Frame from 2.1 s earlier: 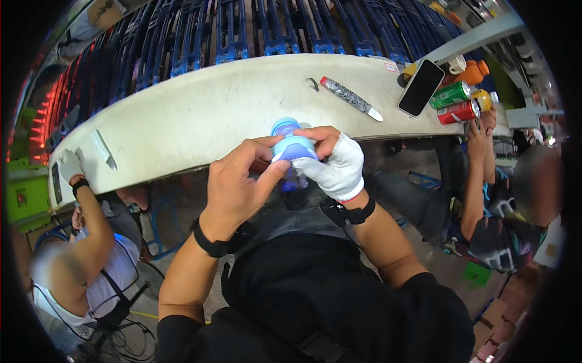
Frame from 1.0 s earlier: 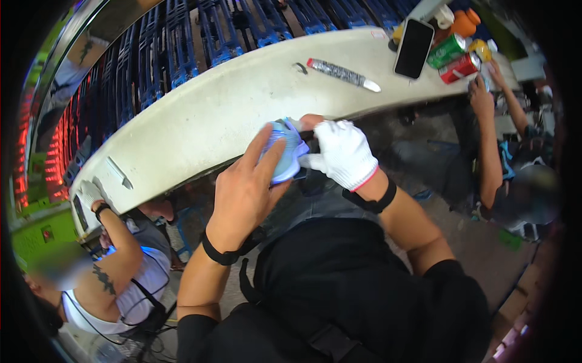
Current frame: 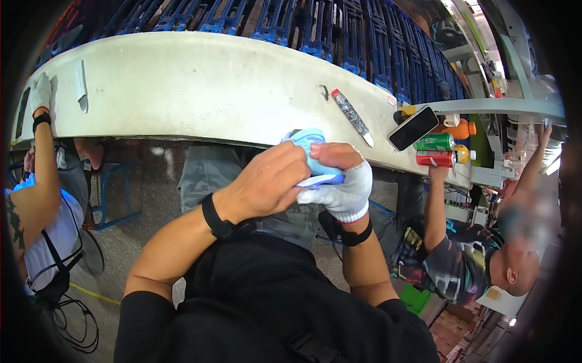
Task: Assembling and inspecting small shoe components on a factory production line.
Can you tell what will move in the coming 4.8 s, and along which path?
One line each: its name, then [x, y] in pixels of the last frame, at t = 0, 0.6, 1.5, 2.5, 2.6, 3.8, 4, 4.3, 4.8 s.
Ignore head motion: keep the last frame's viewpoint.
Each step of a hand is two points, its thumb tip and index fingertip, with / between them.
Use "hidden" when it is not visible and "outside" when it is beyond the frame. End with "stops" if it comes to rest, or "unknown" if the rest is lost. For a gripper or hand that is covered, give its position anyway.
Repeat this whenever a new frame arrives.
small blue and purple shoe with white sole: [314, 159] [302, 160] [273, 96] [252, 140] [248, 140] [260, 138] [259, 139] [267, 141] [269, 143]
tape-wrapped metal tool with red end: [352, 116] [352, 116] [352, 116] [352, 116] [352, 116] [316, 109] [312, 116] [317, 121] [308, 131]
left hand: [300, 188]/[301, 178] [265, 167]/[272, 139] [266, 116]/[258, 76] [248, 190]/[253, 127] [247, 186]/[249, 125] [248, 166]/[259, 107] [253, 167]/[263, 107] [262, 166]/[275, 109] [262, 170]/[282, 118]
right hand: [293, 194]/[322, 157] [332, 176]/[343, 159] [318, 69]/[299, 63] [270, 155]/[280, 122] [270, 154]/[279, 122] [360, 86]/[339, 84] [355, 92]/[334, 94] [355, 95]/[340, 105] [359, 101]/[333, 102]

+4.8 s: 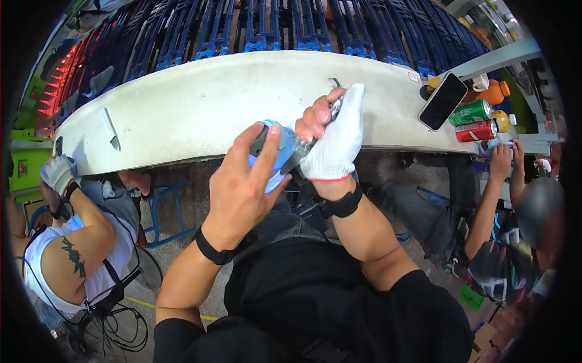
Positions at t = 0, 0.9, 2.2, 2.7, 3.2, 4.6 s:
small blue and purple shoe with white sole: [277, 152] [310, 154] hidden hidden hidden hidden
tape-wrapped metal tool with red end: [316, 132] [349, 104] stops
left hand: [279, 178]/[280, 126] [292, 176]/[293, 136] [206, 117]/[202, 118] [208, 119]/[200, 121] [204, 122]/[196, 124] [194, 125]/[188, 127]
right hand: [363, 87]/[333, 96] [289, 191]/[325, 123] unknown

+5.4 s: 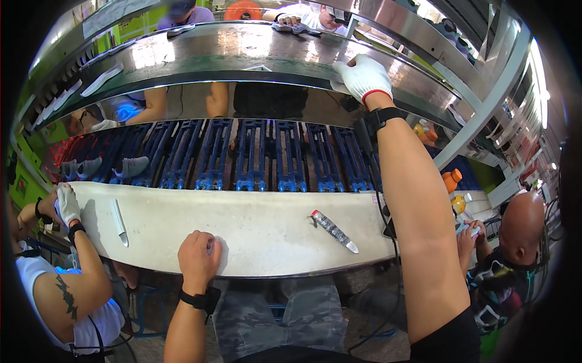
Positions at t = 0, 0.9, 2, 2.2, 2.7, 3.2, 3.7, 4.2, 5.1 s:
light blue shoe upper: [133, 166] [133, 166] [133, 166] [133, 166] [133, 166] [120, 171] [185, 174] [246, 234] [245, 238]
white and purple shoe sole: [102, 79] [102, 79] [102, 79] [102, 79] [102, 79] [102, 79] [102, 79] [102, 79] [347, 189]
left hand: [216, 242]/[211, 242] [209, 242]/[204, 243] [203, 242]/[199, 242] [203, 242]/[198, 242] [169, 201]/[166, 188] [105, 187]/[107, 177] [176, 197]/[172, 187] [237, 232]/[226, 230] [280, 224]/[283, 207]
right hand: [335, 65]/[352, 67] [322, 60]/[341, 66] [322, 57]/[337, 70] [323, 54]/[336, 66] [324, 52]/[340, 65] [307, 37]/[310, 43] [327, 62]/[331, 67] [155, 87]/[168, 80] [346, 199]/[353, 195]

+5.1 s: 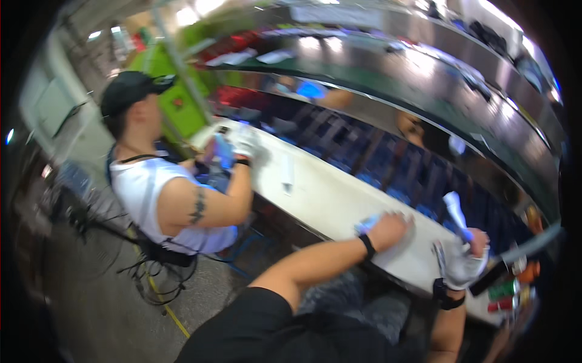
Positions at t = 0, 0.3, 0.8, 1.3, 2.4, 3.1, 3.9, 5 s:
light blue shoe upper: [369, 225] [425, 246] [420, 252] [416, 253] [403, 256] [394, 259] [424, 263] [406, 262]
white and purple shoe sole: [457, 216] [442, 261] [408, 273] [404, 273] [385, 267] [378, 269] [411, 275] [401, 285]
left hand: [397, 229]/[405, 216] [404, 253]/[417, 239] [392, 269]/[390, 259] [396, 277]/[390, 265] [376, 276]/[384, 246] [367, 276]/[376, 243] [385, 282]/[403, 261] [388, 290]/[393, 275]
right hand: [453, 229]/[459, 228] [431, 270]/[437, 266] [408, 280]/[409, 274] [394, 280]/[410, 276] [383, 274]/[393, 272] [377, 276]/[389, 272] [387, 288]/[417, 260] [384, 293]/[402, 280]

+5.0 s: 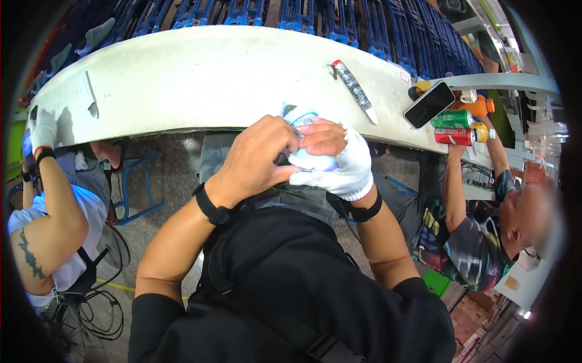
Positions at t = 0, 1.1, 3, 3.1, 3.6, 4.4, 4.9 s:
light blue shoe upper: [303, 129] [276, 82] [245, 117] [243, 115] [246, 125] [241, 130] [247, 131]
white and purple shoe sole: [312, 162] [296, 89] [237, 143] [234, 143] [249, 144] [247, 149] [262, 148]
left hand: [294, 167]/[291, 146] [289, 99]/[273, 57] [255, 161]/[256, 101] [249, 159]/[253, 102] [248, 161]/[252, 112] [249, 156]/[229, 96] [258, 152]/[229, 105]
right hand: [291, 177]/[310, 151] [338, 51]/[324, 47] [256, 151]/[262, 147] [254, 148]/[262, 149] [258, 150]/[264, 103] [255, 157]/[261, 112] [264, 158]/[268, 116]

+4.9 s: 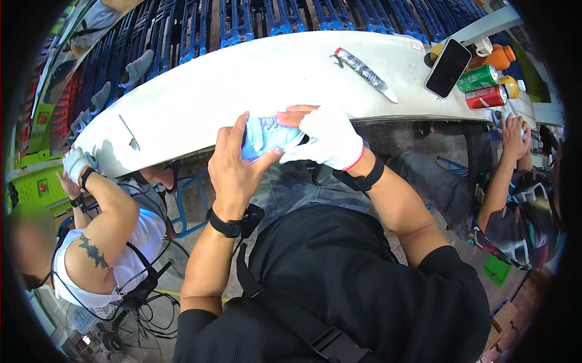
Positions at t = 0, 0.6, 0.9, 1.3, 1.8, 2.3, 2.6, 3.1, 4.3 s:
light blue shoe upper: [269, 134] [339, 94] hidden hidden hidden hidden hidden hidden hidden
white and purple shoe sole: [286, 147] [352, 110] hidden hidden hidden hidden hidden hidden hidden
light blue shoe upper: [137, 69] [137, 69] [137, 69] [137, 69] [137, 69] [137, 69] [137, 69] [159, 61] [308, 113]
left hand: [280, 152]/[245, 115] [234, 91]/[231, 107] [240, 96]/[236, 108] [236, 99]/[233, 105] unknown
right hand: [287, 156]/[280, 118] [338, 118]/[371, 68] unknown

